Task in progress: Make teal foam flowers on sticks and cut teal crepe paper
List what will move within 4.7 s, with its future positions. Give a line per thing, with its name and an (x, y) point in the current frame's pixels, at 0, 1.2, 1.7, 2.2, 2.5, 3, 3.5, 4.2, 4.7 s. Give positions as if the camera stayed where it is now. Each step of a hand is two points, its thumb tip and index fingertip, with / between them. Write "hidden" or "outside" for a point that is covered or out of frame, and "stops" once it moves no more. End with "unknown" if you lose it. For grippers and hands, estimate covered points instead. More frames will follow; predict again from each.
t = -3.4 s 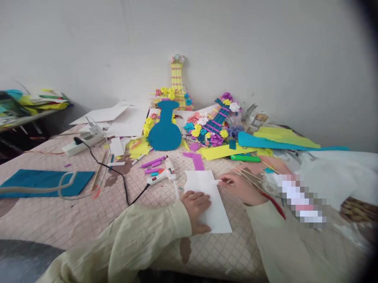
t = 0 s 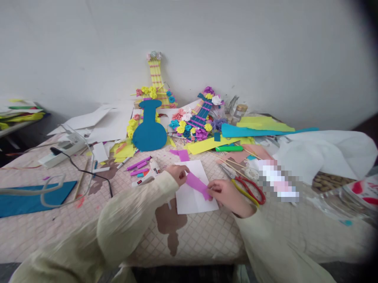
long purple crepe paper scrap: (198, 185) hidden (187, 147) hidden hidden hidden hidden hidden hidden
rectangular purple crepe paper piece: (184, 156) (185, 155) (196, 150) (183, 137) (185, 140) (189, 145) (186, 148) (183, 138) (183, 138)
right hand: (207, 191)/(205, 190) (185, 145)/(185, 145) (205, 143)/(206, 144) (192, 132)/(190, 132) unknown

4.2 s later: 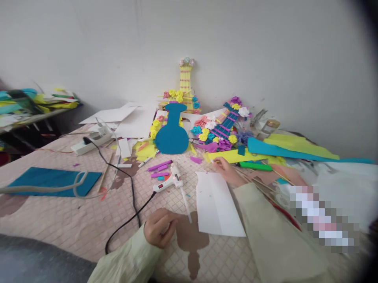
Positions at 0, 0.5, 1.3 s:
left hand: (172, 221)/(181, 219) (178, 227)/(175, 233) (203, 239)/(212, 229)
right hand: (212, 163)/(211, 162) (213, 192)/(211, 188) (208, 245)/(199, 232)

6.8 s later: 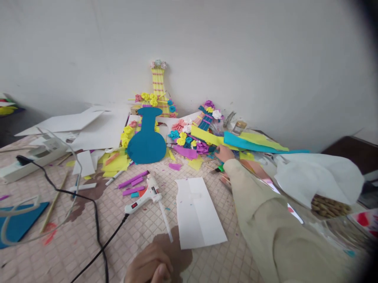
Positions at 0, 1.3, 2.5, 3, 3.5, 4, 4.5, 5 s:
short white foam stick: (197, 195) hidden (196, 197) (199, 211) stops
small teal crepe paper scrap: hidden (217, 163) (199, 207) (196, 207) (199, 209) stops
right hand: (216, 150)/(218, 147) (216, 164)/(216, 162) (203, 200)/(199, 196) (201, 209)/(200, 207) (201, 210)/(200, 207) (201, 205)/(198, 200) (201, 206)/(199, 203) (200, 206)/(199, 206)

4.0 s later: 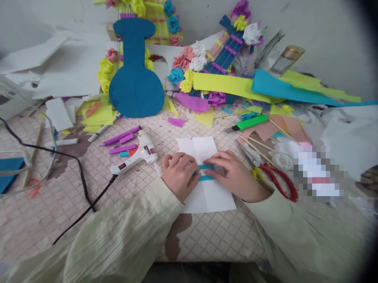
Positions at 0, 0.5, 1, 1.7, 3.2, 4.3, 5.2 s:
short white foam stick: (204, 172) (203, 170) (202, 171) (205, 174) hidden (203, 164) (190, 170)
small teal crepe paper scrap: (205, 174) (204, 174) (204, 176) (207, 177) (206, 173) (205, 172) (252, 103)
left hand: (200, 173)/(199, 171) (199, 173)/(201, 162) (200, 172)/(203, 171) (200, 173)/(202, 177) (200, 173)/(200, 176) (199, 172)/(201, 170) (197, 177)/(204, 178)
right hand: (206, 170)/(203, 164) (206, 171)/(203, 168) (205, 171)/(204, 171) (207, 181)/(206, 176) (207, 175)/(204, 173) (214, 171)/(209, 169) (245, 93)/(244, 90)

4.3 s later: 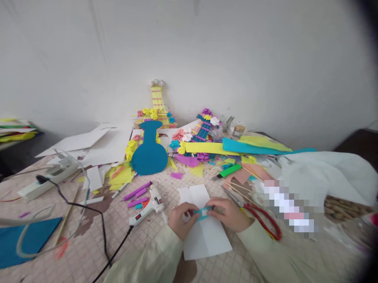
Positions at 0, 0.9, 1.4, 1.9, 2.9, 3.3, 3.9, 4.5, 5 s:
short white foam stick: (204, 212) (192, 220) (195, 208) (194, 218) hidden hidden (198, 208) (198, 211) (198, 212)
small teal crepe paper scrap: (201, 214) (225, 159) hidden hidden (217, 160) stops
small teal crepe paper piece: hidden hidden hidden hidden (253, 167) (231, 176) (197, 206) stops
left hand: (197, 214)/(199, 213) (197, 219)/(202, 220) (193, 212)/(196, 203) (194, 213)/(199, 210) (195, 219)/(200, 212) (197, 219)/(201, 212) (191, 208)/(193, 200) (199, 218)/(194, 203) (199, 217)/(195, 208)
right hand: (208, 212)/(205, 211) (219, 153)/(219, 151) (198, 212)/(195, 207) unknown

